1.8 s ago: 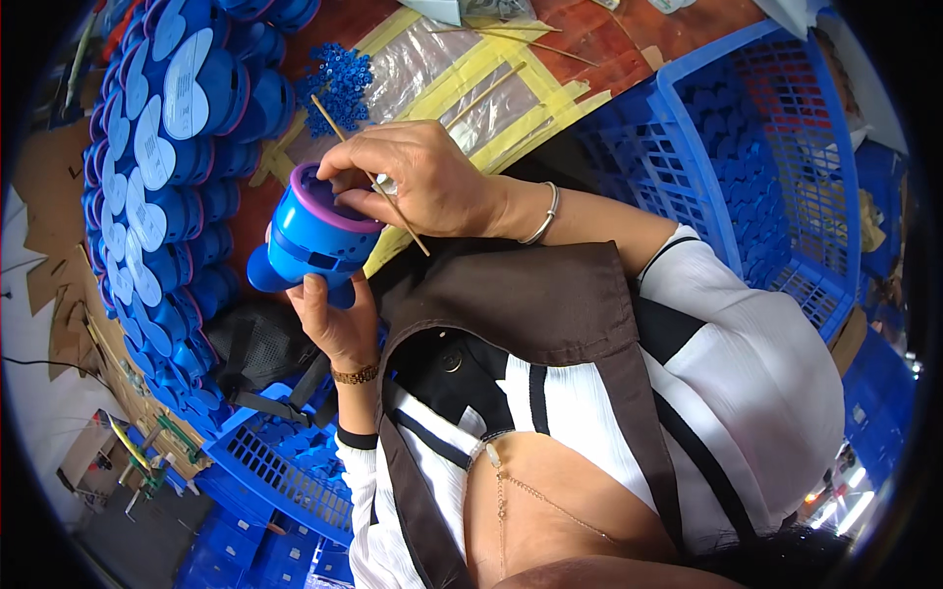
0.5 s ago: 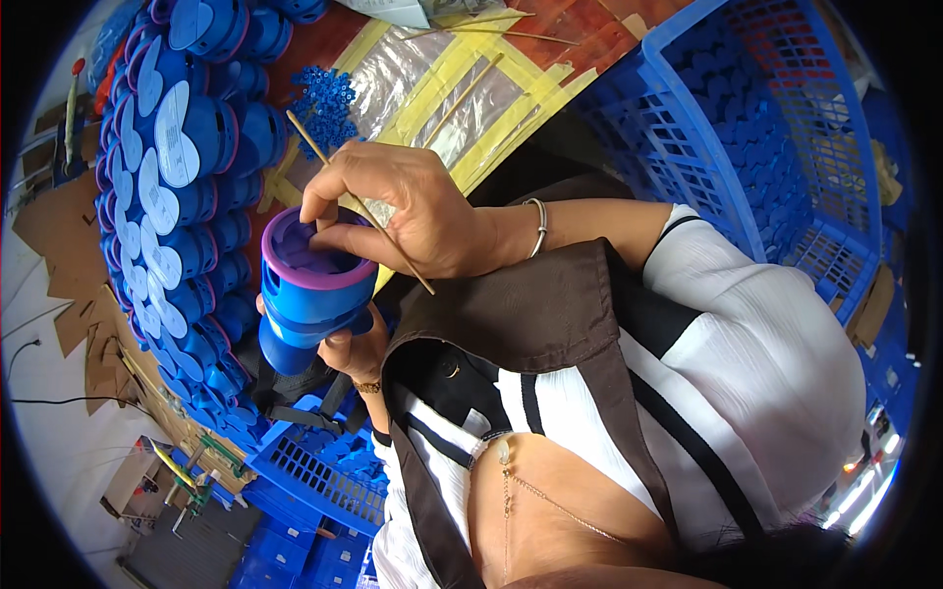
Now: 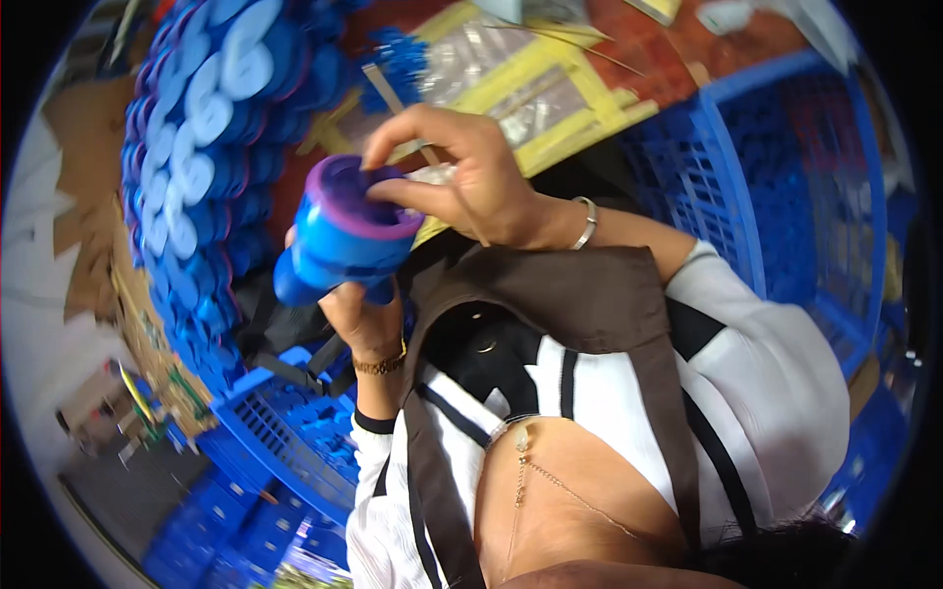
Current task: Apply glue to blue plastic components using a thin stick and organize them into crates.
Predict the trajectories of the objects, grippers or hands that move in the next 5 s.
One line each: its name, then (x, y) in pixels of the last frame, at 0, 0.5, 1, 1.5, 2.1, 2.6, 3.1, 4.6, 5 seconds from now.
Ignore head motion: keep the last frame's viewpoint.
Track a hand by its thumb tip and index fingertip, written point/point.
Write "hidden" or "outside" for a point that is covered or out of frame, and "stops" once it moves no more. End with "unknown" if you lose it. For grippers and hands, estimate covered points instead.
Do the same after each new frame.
thin wooden glue stick: (429, 153) (477, 201) (499, 143) (493, 149) (484, 132) (493, 133) (494, 147) (474, 184) (474, 189)
blue plastic toy body with purple rim: (348, 231) (268, 332) (202, 382) (199, 380) (236, 340) (236, 340) hidden hidden hidden
blue plastic toy body with purple rim: hidden hidden hidden hidden (153, 235) (156, 240) (111, 333) (369, 214) (370, 211)
left hand: (363, 269)/(320, 230) (278, 389)/(218, 377) (197, 369)/(189, 385) (191, 360)/(180, 377) (143, 227)/(152, 245) (143, 234)/(155, 239) (111, 358)/(115, 325) (340, 234)/(358, 205) (340, 233)/(358, 204)
right hand: (387, 185)/(383, 157) (405, 182)/(388, 151) (431, 113)/(422, 102) (426, 117)/(417, 107) (430, 101)/(424, 93) (434, 89)/(427, 77) (442, 120)/(427, 138) (440, 192)/(432, 189) (439, 203)/(432, 198)

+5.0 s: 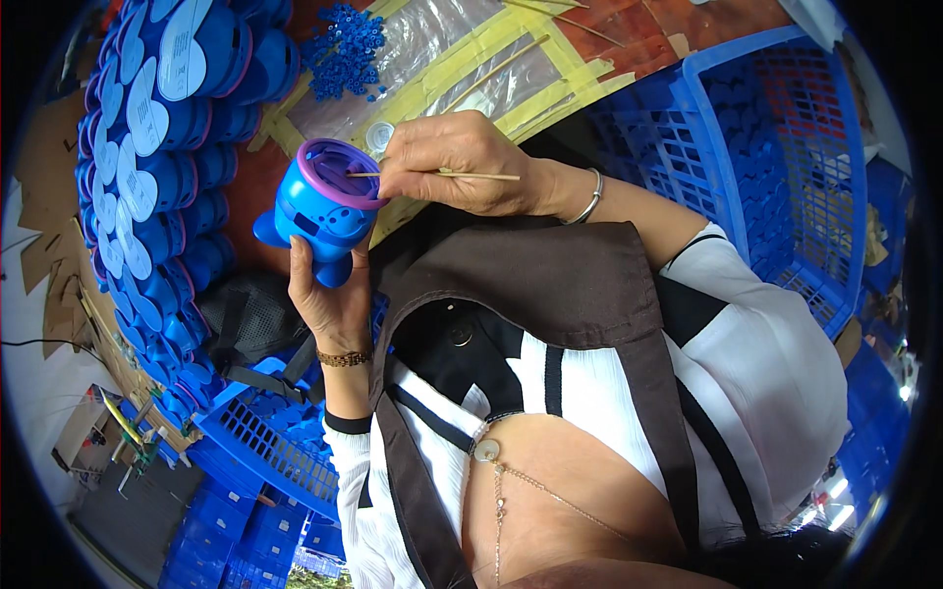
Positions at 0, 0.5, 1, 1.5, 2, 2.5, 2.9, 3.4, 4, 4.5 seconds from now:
thin wooden glue stick: (433, 174) (409, 95) (402, 95) (389, 133) (387, 136) (399, 137) (402, 136) (399, 141) (457, 156) (384, 162)
blue plastic toy body with purple rim: (324, 206) (318, 205) (319, 199) (324, 195) (324, 207) (318, 224) (317, 224) (330, 220) (338, 232) (324, 285)
left hand: (294, 235)/(311, 200) (289, 232)/(302, 198) (297, 227)/(300, 195) (308, 233)/(298, 193) (325, 257)/(281, 203) (326, 275)/(280, 229) (332, 276)/(297, 227) (340, 273)/(286, 214) (391, 272)/(302, 215) (398, 306)/(277, 300)
right hand: (395, 193)/(388, 187) (386, 90)/(387, 77) (399, 77)/(390, 72) (360, 158)/(354, 144) (353, 173)/(350, 151) (347, 172)/(354, 149) (353, 170)/(354, 144) (352, 174)/(354, 146) (369, 166)/(364, 140) (331, 209)/(319, 188)

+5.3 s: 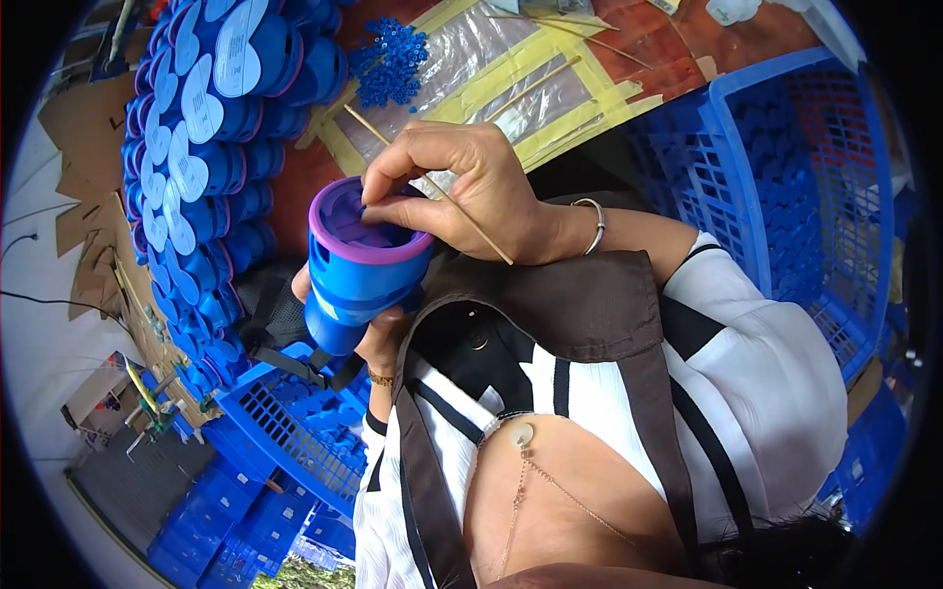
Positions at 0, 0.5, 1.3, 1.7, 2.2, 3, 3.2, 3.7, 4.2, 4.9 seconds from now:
thin wooden glue stick: (429, 184) (399, 157) (398, 138) (397, 152) (442, 128) (435, 153) (482, 136) (473, 140) (471, 163) (467, 185)
blue plastic toy body with purple rim: (362, 262) (349, 275) (193, 379) (186, 385) (186, 385) (186, 385) (186, 385) hidden hidden hidden
blue plastic toy body with purple rim: hidden hidden (164, 261) (164, 261) (164, 249) (143, 305) (115, 365) (341, 238) (371, 198) (362, 198)
left hand: (397, 306)/(312, 260) (395, 319)/(317, 265) (203, 353)/(193, 366) (141, 293)/(149, 300) (177, 236)/(197, 239) (131, 313)/(142, 303) (128, 391)/(116, 377) (302, 251)/(328, 223) (328, 215)/(356, 185) (319, 217)/(350, 185)
right hand: (377, 215)/(376, 195) (362, 217)/(350, 183) (365, 155)/(355, 146) (355, 144)/(343, 145) (401, 93)/(390, 87) (404, 125)/(383, 115) (436, 120)/(407, 127) (436, 132)/(446, 146) (440, 156)/(433, 178) (429, 199)/(426, 190)

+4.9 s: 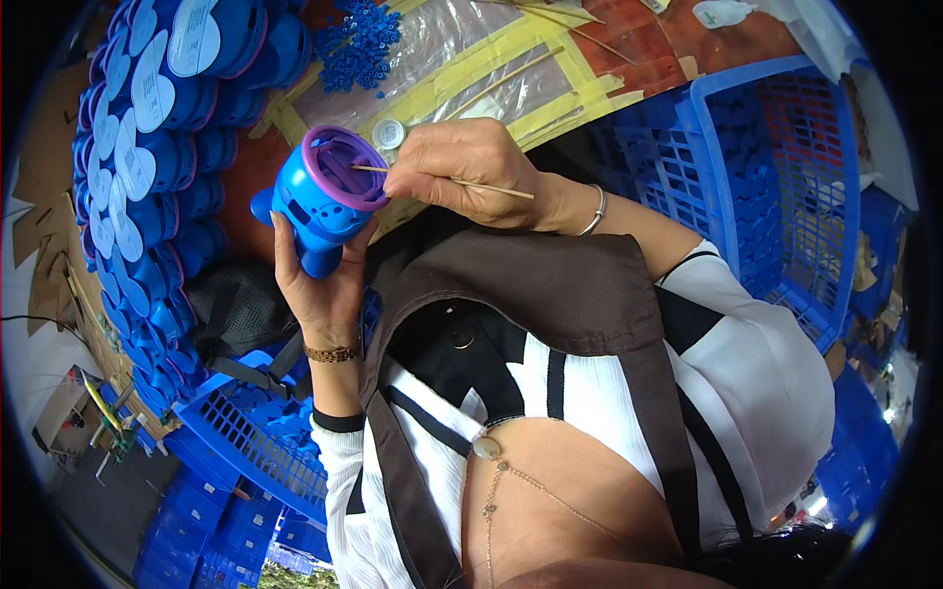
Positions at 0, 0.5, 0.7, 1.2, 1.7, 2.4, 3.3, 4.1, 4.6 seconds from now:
thin wooden glue stick: (443, 180) (376, 81) (358, 84) (402, 119) (392, 167) (409, 141) (412, 164) (415, 166) (460, 94)
blue plastic toy body with purple rim: (324, 194) (311, 195) (308, 201) (300, 191) (315, 196) (307, 208) (312, 262) (318, 255) (278, 258)
left hand: (274, 216)/(308, 179) (269, 212)/(298, 176) (274, 216)/(305, 181) (258, 225)/(282, 179) (275, 243)/(283, 201) (287, 263)/(290, 220) (324, 282)/(271, 237) (320, 287)/(270, 245) (327, 281)/(280, 273)
right hand: (402, 196)/(397, 185) (393, 100)/(378, 93) (392, 106)/(390, 101) (360, 144)/(354, 124) (373, 172)/(356, 157) (355, 173)/(361, 145) (357, 203)/(361, 169) (356, 199)/(359, 174) (391, 122)/(375, 85)

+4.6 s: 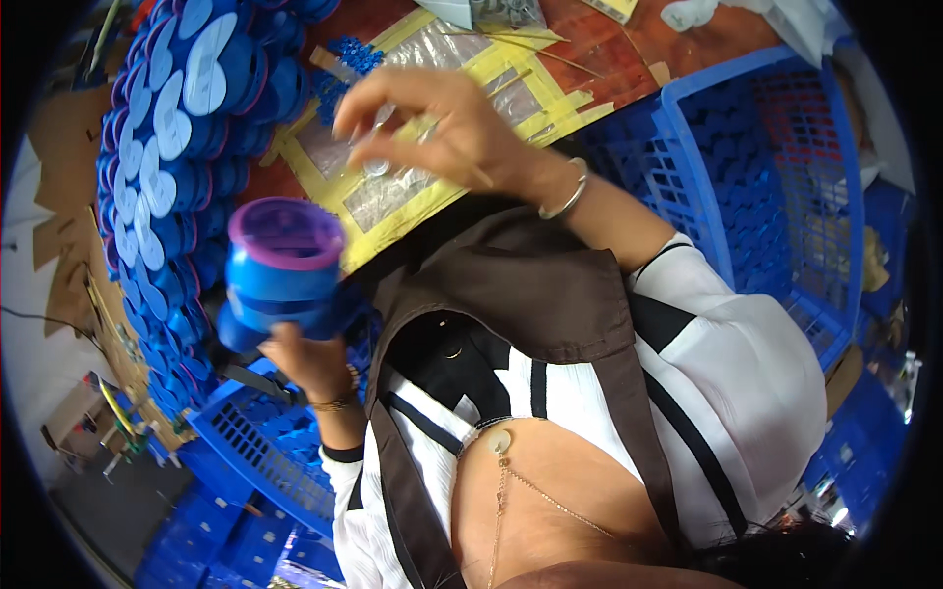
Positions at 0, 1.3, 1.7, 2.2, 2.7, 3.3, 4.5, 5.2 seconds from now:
blue plastic toy body with purple rim: hidden hidden (181, 392) (181, 392) (181, 392) (181, 392) (192, 412) (276, 493)
blue plastic toy body with purple rim: (283, 274) (386, 501) (376, 490) (381, 490) (435, 492) (253, 487) (180, 430) (302, 503)
blue plastic toy body with purple rim: hidden hidden (176, 343) (176, 343) (176, 343) (176, 343) (198, 364) (201, 360)
left hand: (330, 297)/(288, 289) (387, 518)/(387, 506) (373, 506)/(376, 497) (378, 508)/(374, 502) (428, 495)/(428, 507) (249, 501)/(244, 509) (178, 390)/(185, 412) (286, 504)/(299, 504)
right hand: (365, 158)/(349, 129) (425, 124)/(410, 122) (271, 334)/(258, 339) (254, 458)/(250, 456) (196, 437)/(190, 439) (140, 362)/(136, 372) (179, 348)/(183, 368) (176, 360)/(183, 374)

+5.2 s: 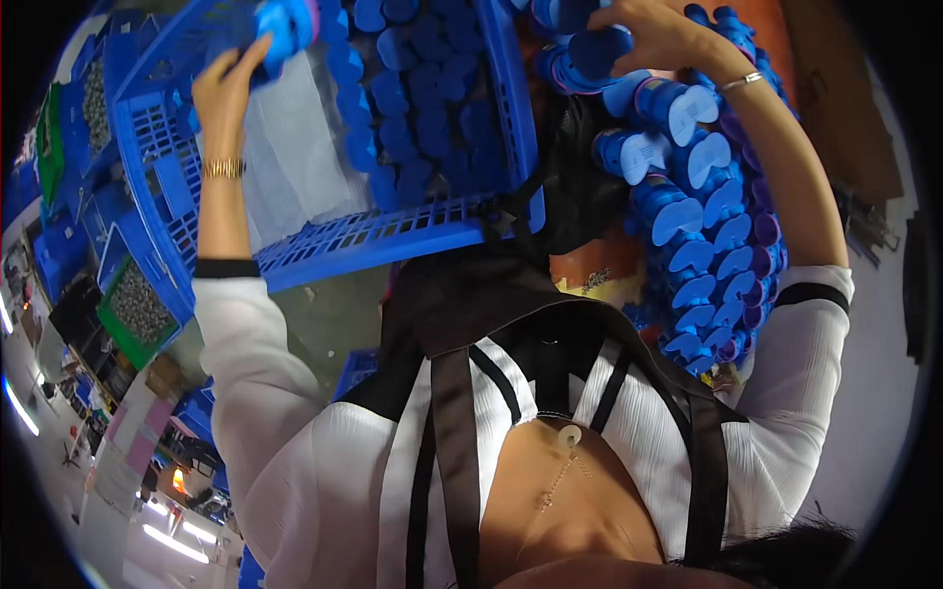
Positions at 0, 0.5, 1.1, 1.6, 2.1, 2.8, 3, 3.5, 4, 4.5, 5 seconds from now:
blue plastic toy body with purple rim: (567, 12) (424, 37) outside (253, 49) (277, 74) (276, 59) (272, 59) (318, 34) (318, 34) hidden hidden
blue plastic toy body with purple rim: (290, 22) (339, 196) (338, 190) (302, 109) (307, 99) (308, 78) (311, 72) (298, 85) (298, 85) hidden hidden
blue plastic toy body with purple rim: (253, 53) (305, 205) (303, 198) (273, 124) (276, 106) (282, 91) (282, 89) (284, 51) (284, 51) hidden hidden
blue plastic toy body with purple rim: (585, 60) (453, 81) outside (290, 57) (312, 63) (314, 47) (310, 47) (332, 69) (332, 69) hidden hidden
left hand: (265, 40)/(256, 53) (347, 204)/(323, 209) (345, 192)/(324, 200) (319, 117)/(296, 122) (322, 108)/(299, 109) (325, 84)/(303, 90) (330, 78)/(300, 84) (355, 68)/(332, 59) (565, 31)/outside outside outside
right hand: (628, 74)/(597, 33) (500, 78)/(450, 42) outside (301, 45)/(279, 45) (312, 48)/(296, 57) (312, 35)/(291, 47) (295, 43)/(284, 45) (400, 118)/(381, 86) (728, 154)/(706, 114) outside outside

